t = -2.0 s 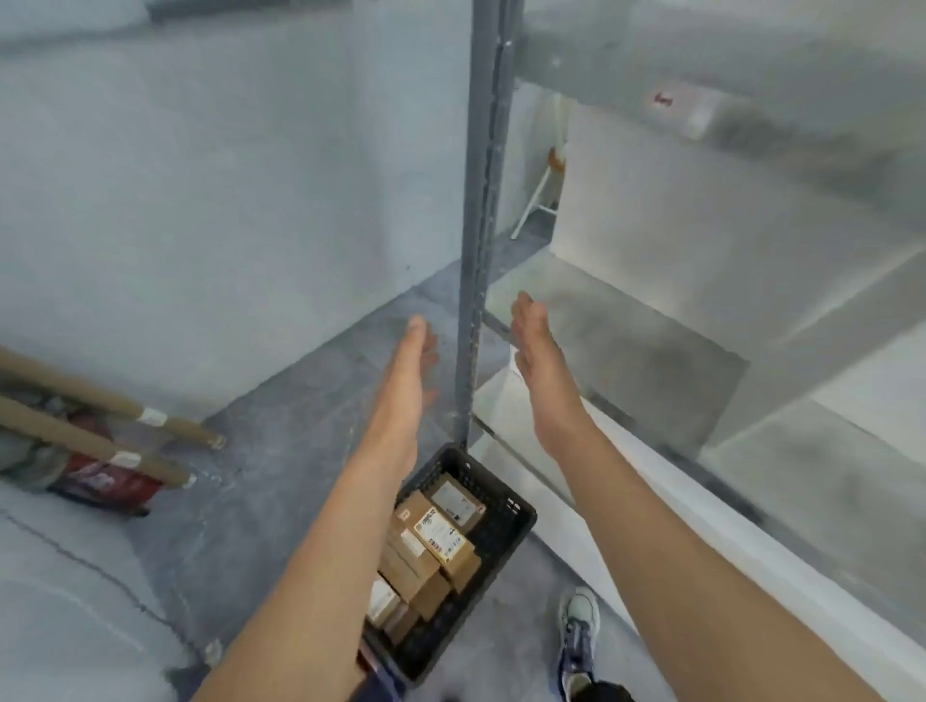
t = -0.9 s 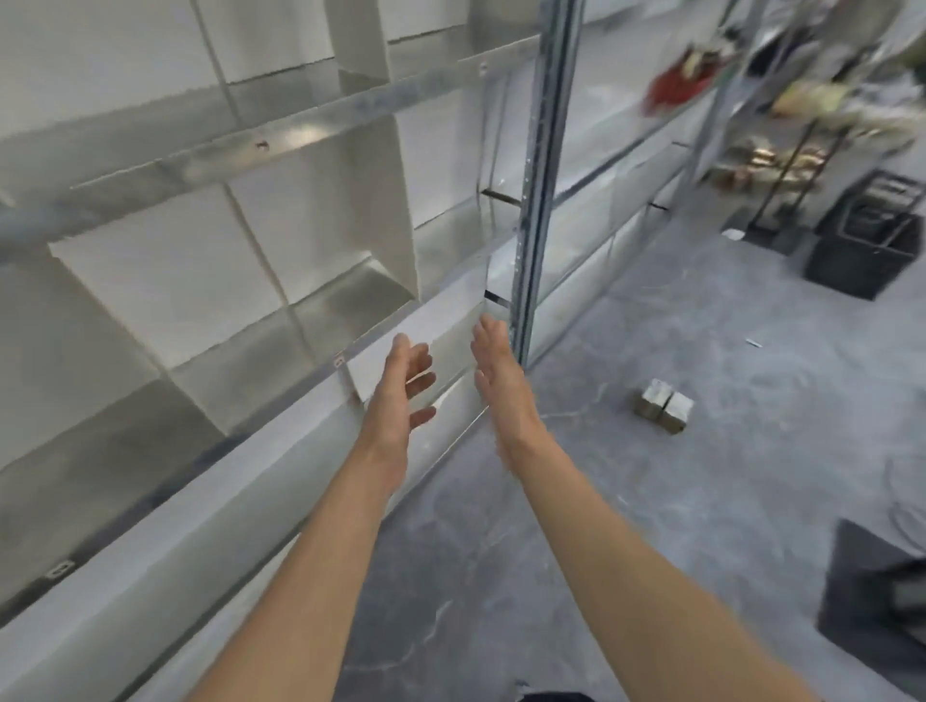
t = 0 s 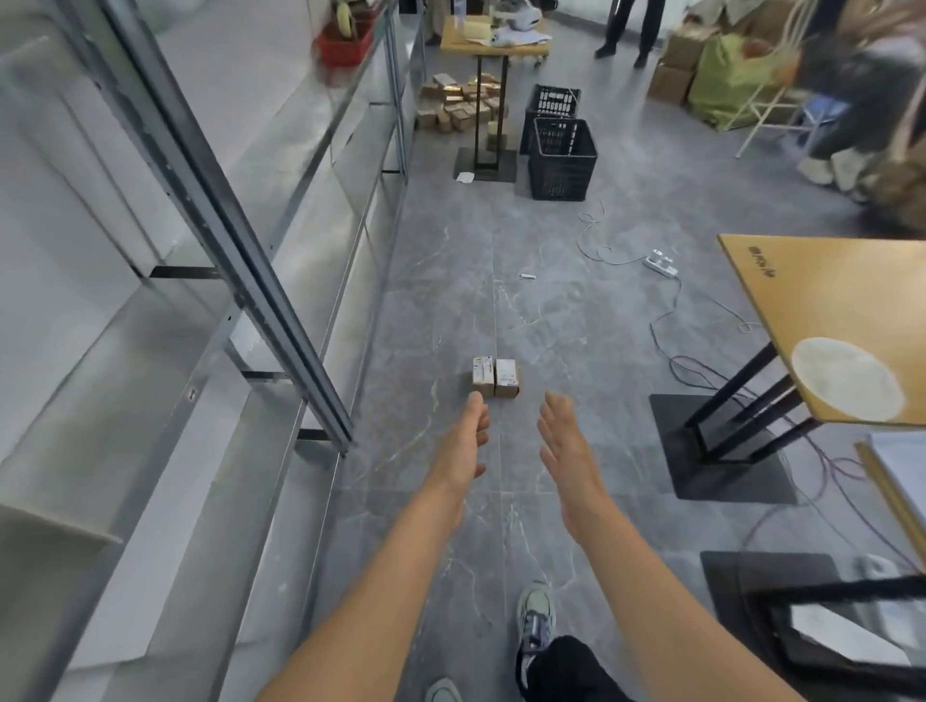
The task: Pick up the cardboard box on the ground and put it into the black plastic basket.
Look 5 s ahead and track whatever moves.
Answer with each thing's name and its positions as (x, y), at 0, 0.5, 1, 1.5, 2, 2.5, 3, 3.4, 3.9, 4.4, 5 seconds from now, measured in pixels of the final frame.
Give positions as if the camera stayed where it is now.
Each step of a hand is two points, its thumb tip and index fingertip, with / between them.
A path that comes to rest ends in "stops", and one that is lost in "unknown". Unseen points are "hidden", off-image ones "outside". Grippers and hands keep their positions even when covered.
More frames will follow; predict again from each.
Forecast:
small cardboard box with white shipping label: (506, 378) (506, 378) (506, 378) (506, 378) (506, 378) (506, 378) (513, 309) (479, 177) (429, 69) (369, 219) outside
left hand: (476, 395)/(489, 407) (540, 311)/(542, 333) (532, 287)/(532, 310) (510, 308)/(511, 324) (506, 342)/(502, 362) (503, 355)/(500, 371) (495, 293)/(512, 295) (461, 165)/(485, 157) (421, 49)/(446, 38) (400, 201)/(408, 153) outside
right hand: (558, 394)/(543, 390) (593, 305)/(578, 323) (571, 279)/(565, 301) (542, 310)/(539, 328) (528, 349)/(527, 367) (524, 357)/(508, 366) (527, 292)/(511, 303) (499, 162)/(477, 174) (449, 45)/(421, 65) (382, 151)/(365, 218) outside

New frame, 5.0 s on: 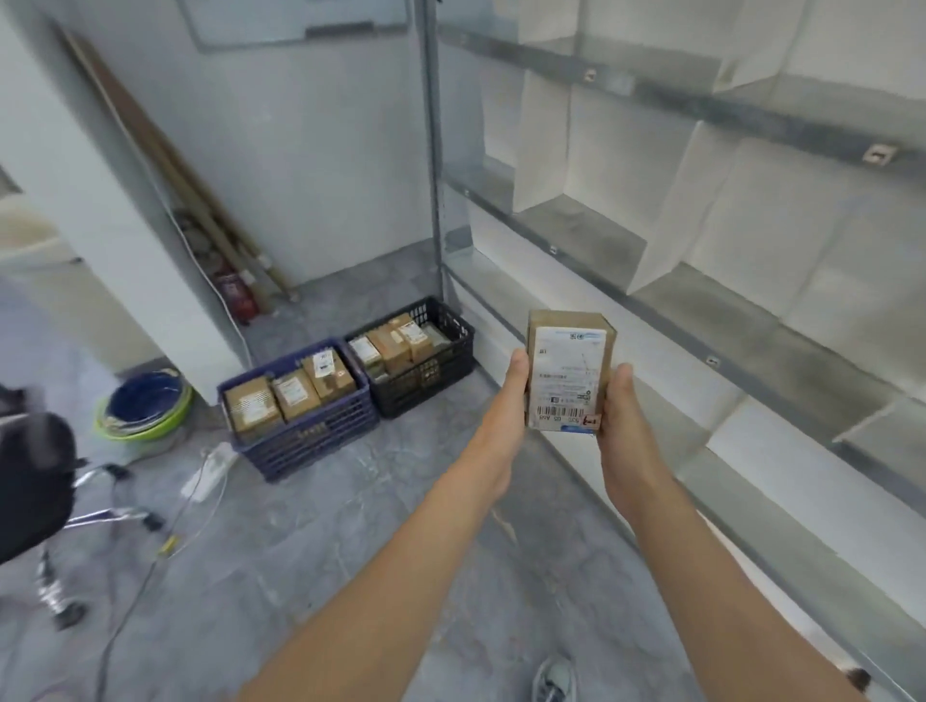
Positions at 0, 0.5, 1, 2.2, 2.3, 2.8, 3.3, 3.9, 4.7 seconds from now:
small cardboard box with white shipping label: (569, 372) (494, 301) (457, 288) (452, 306) (451, 313) (452, 336) (452, 345) (445, 334) (430, 222)
left hand: (525, 352)/(577, 360) (467, 291)/(494, 285) (437, 277)/(453, 278) (442, 288)/(444, 303) (441, 295)/(441, 311) (447, 318)/(445, 331) (451, 328)/(450, 342) (443, 316)/(444, 321) (439, 185)/(442, 199)
right hand: (623, 361)/(564, 361) (523, 289)/(493, 303) (477, 278)/(460, 289) (458, 304)/(456, 316) (455, 314)/(454, 323) (449, 333)/(451, 338) (451, 336)/(453, 344) (451, 334)/(452, 337) (457, 200)/(459, 210)

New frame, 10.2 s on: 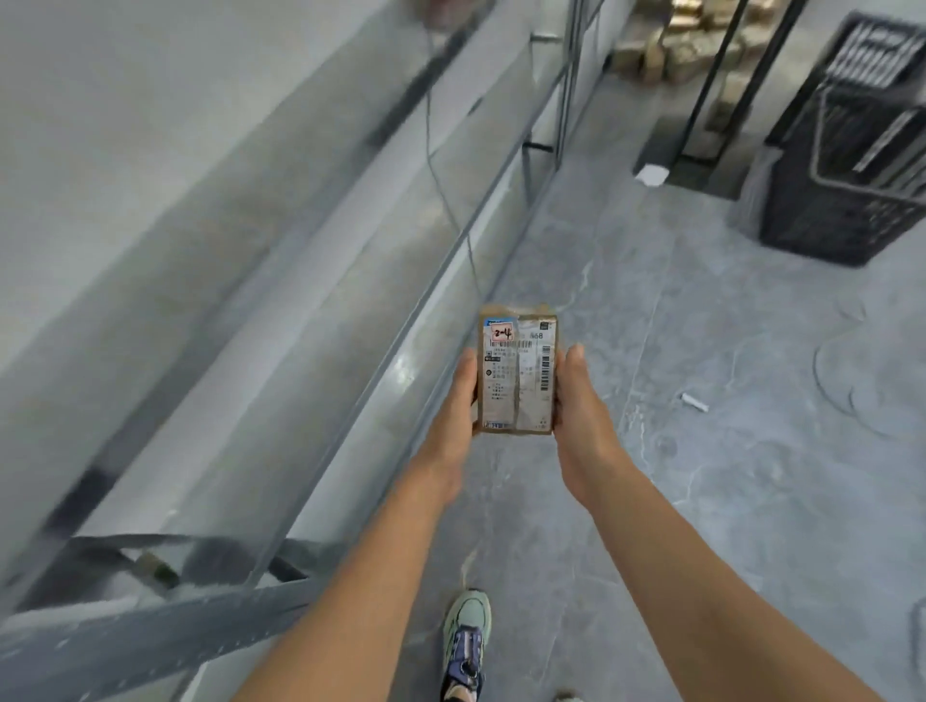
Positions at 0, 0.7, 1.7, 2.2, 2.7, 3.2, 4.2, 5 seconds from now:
small taped cardboard box marked 2-4: (517, 371) hidden hidden hidden hidden hidden hidden outside

